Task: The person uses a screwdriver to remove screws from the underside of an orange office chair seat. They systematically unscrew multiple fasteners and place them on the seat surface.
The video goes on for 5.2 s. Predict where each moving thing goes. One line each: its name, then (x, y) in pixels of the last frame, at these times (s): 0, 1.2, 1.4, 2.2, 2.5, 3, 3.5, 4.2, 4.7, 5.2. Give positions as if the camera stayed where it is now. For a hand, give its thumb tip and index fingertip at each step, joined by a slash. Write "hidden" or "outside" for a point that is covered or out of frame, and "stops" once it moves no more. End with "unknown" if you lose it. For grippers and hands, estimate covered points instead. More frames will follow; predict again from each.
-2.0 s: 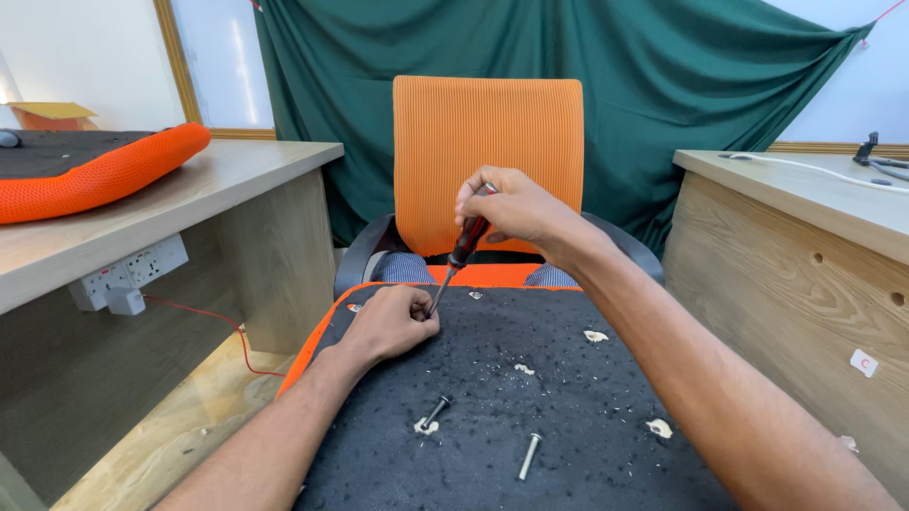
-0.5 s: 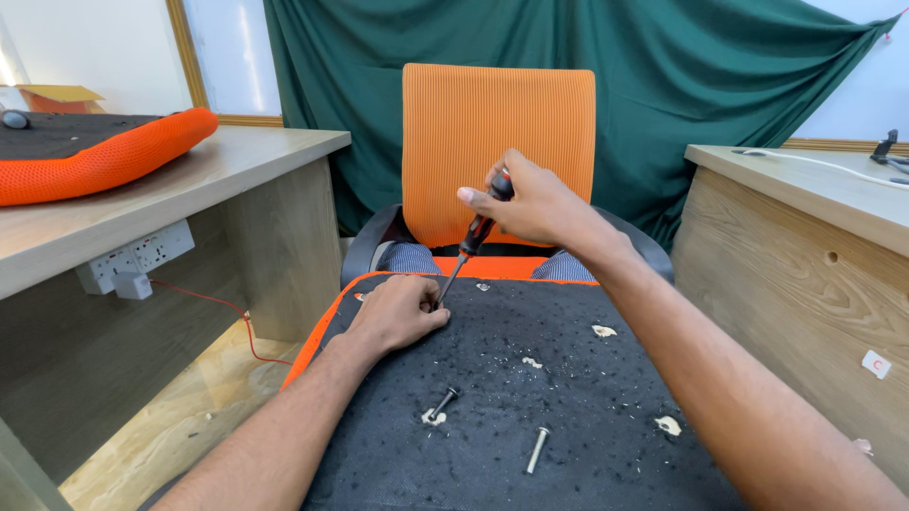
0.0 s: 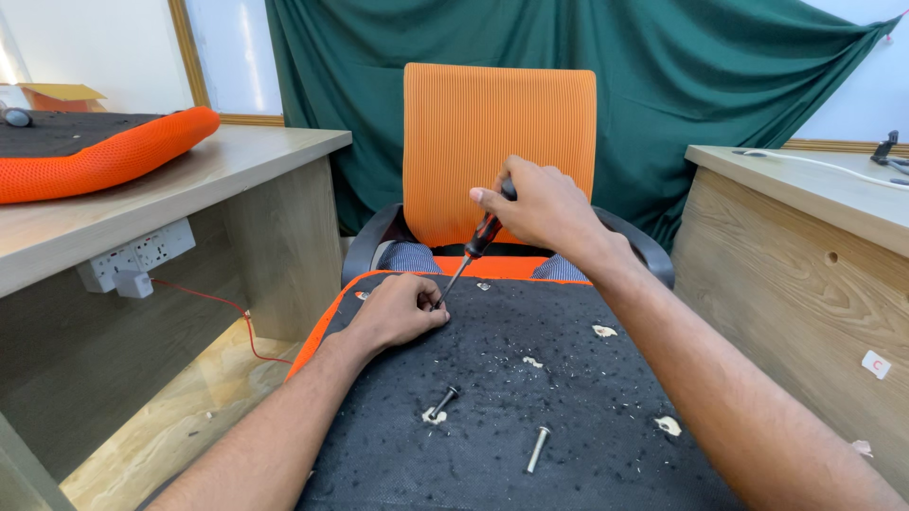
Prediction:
left hand: (444, 318)/(436, 316) (443, 317)/(434, 315) (444, 316)/(435, 315) (444, 318)/(435, 317) (443, 318)/(434, 316) (444, 320)/(436, 318) (392, 57)/(399, 55) (395, 34)/(401, 43) (400, 49)/(407, 56) (410, 79)/(417, 85)
right hand: (486, 199)/(513, 196) (498, 226)/(505, 190) (468, 213)/(513, 192) (481, 196)/(484, 185) (477, 195)/(492, 195) (476, 205)/(483, 194) (486, 185)/(508, 185) (485, 183)/(503, 181) (482, 183)/(497, 181) (488, 179)/(505, 175)

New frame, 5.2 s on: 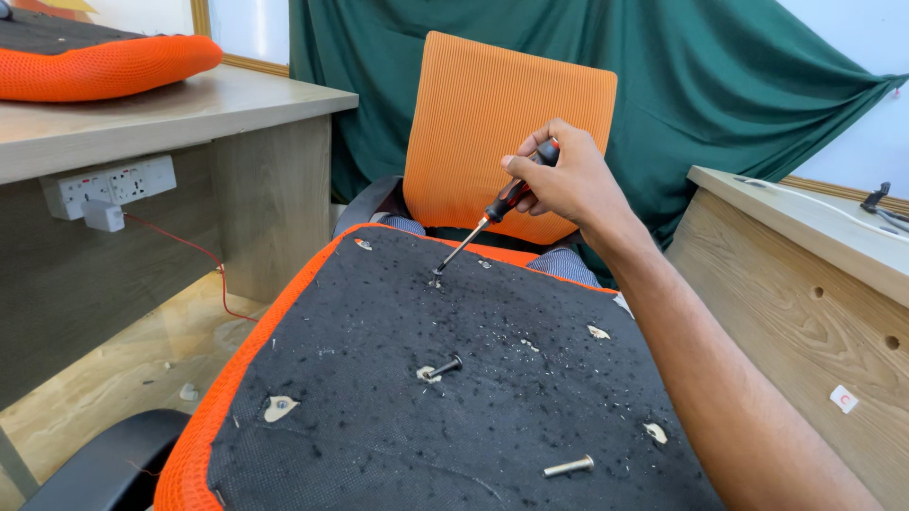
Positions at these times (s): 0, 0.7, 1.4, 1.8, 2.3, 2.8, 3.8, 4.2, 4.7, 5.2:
red and black screwdriver: (498, 207) (497, 205) (476, 214) stops
left hand: (448, 33)/(453, 42) (449, 248)/(444, 228) (441, 296)/(429, 286) (442, 298)/(426, 294) (446, 296)/(427, 296) (443, 298)/(421, 295) (439, 295)/(431, 287) stops
right hand: (508, 157)/(525, 155) (504, 144)/(528, 152) (477, 168)/(486, 159) (476, 167)/(514, 168) (479, 165)/(512, 159) (483, 168)/(499, 163) (480, 165)/(485, 153) (480, 173)/(492, 163) (483, 167)/(521, 148) (468, 148)/(491, 159)

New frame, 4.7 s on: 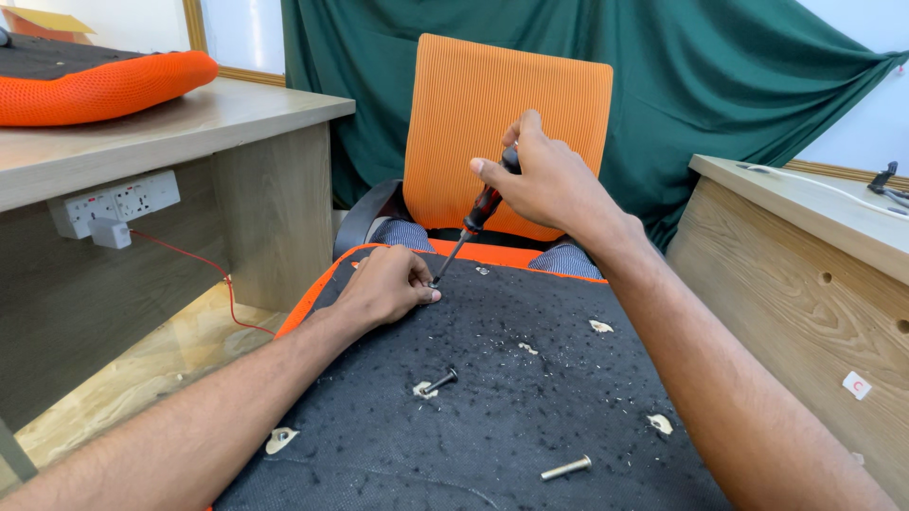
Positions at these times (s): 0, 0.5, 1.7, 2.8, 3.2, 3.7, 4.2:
red and black screwdriver: (477, 216) (474, 213) (477, 212) (476, 214) (480, 217) (486, 194) (534, 191)
short dark screw: (433, 285) (431, 284) (432, 283) (432, 284) (433, 282) (425, 260) (431, 257)
left hand: (438, 298)/(426, 289) (436, 297)/(426, 290) (438, 298)/(425, 292) (440, 301)/(426, 295) (445, 300)/(424, 297) (440, 266)/(419, 262) (442, 268)/(436, 256)
right hand: (478, 167)/(516, 147) (463, 148)/(486, 159) (482, 168)/(506, 155) (507, 178)/(493, 151) (487, 173)/(492, 164) (501, 144)/(518, 143) (555, 141)/(559, 143)

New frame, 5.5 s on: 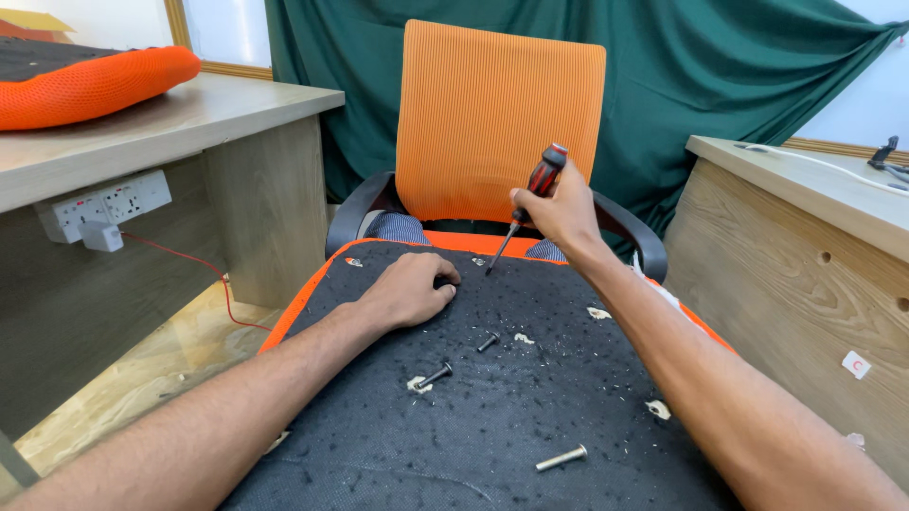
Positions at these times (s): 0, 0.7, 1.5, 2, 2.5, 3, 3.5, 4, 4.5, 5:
red and black screwdriver: (524, 207) (551, 207) (518, 196) (520, 195) (525, 198) (516, 196) (504, 187) stops
left hand: (450, 291)/(453, 281) (426, 244)/(416, 255) (454, 260)/(460, 259) (447, 259)/(473, 259) (454, 264)/(471, 259) (454, 263)/(465, 260) (487, 249)/(480, 239) (492, 245)/(484, 240) (493, 247)/(485, 242) (485, 246)/(480, 236)
right hand: (515, 190)/(540, 181) (538, 197)/(539, 206) (505, 190)/(527, 192) (503, 193)/(525, 194) (508, 194)/(528, 198) (499, 192)/(522, 191) (479, 191)/(505, 190) (487, 191)/(513, 178) (485, 194)/(514, 182) (489, 177)/(511, 175)

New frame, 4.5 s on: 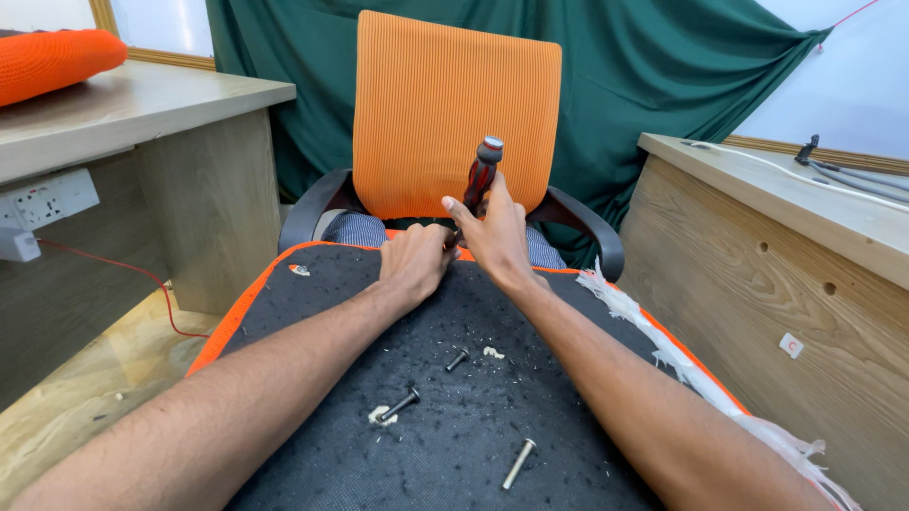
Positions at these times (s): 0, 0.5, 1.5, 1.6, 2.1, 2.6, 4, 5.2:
right hand: (446, 200)/(476, 187) (450, 182)/(473, 180) (481, 162)/(485, 138) (475, 157)/(498, 144) (471, 151)/(484, 157) (462, 149)/(465, 132) (477, 142)/(485, 140) (469, 133)/(468, 136)

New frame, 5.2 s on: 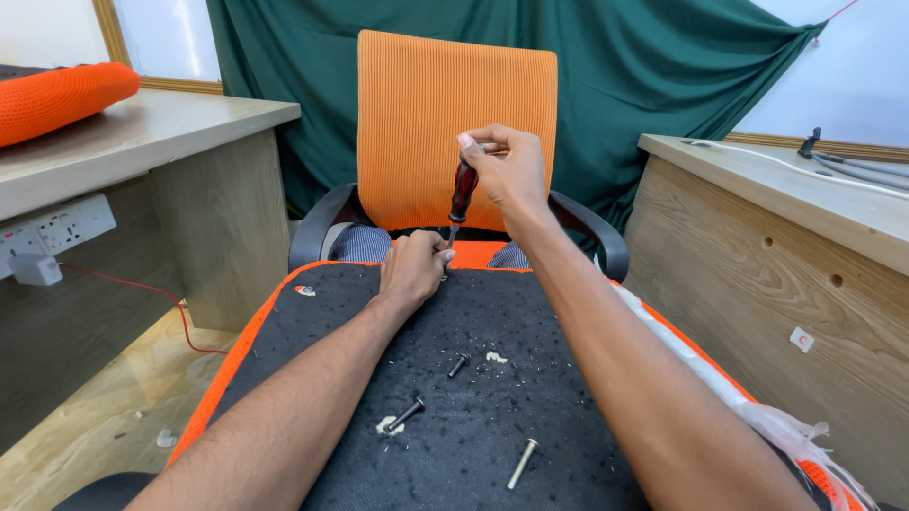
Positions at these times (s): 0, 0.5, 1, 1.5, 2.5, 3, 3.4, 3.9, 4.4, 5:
red and black screwdriver: (462, 199) (456, 202) (463, 200) (467, 207) (474, 211) (464, 208) (461, 206) (480, 212) (474, 208) (463, 208)
left hand: (450, 251)/(445, 259) (450, 255)/(443, 254) (442, 255)/(447, 255) (431, 268)/(445, 258) (435, 269)/(440, 261) (445, 251)/(448, 243) (458, 256)/(440, 254) (459, 252)/(446, 249) stops
right hand: (465, 141)/(464, 144) (456, 142)/(467, 146) (474, 148)/(478, 140) (466, 161)/(484, 164) (467, 174)/(489, 173) (444, 168)/(468, 157) (452, 177)/(476, 172) (470, 164)/(497, 179) (488, 175)/(483, 153) (453, 168)/(465, 153)

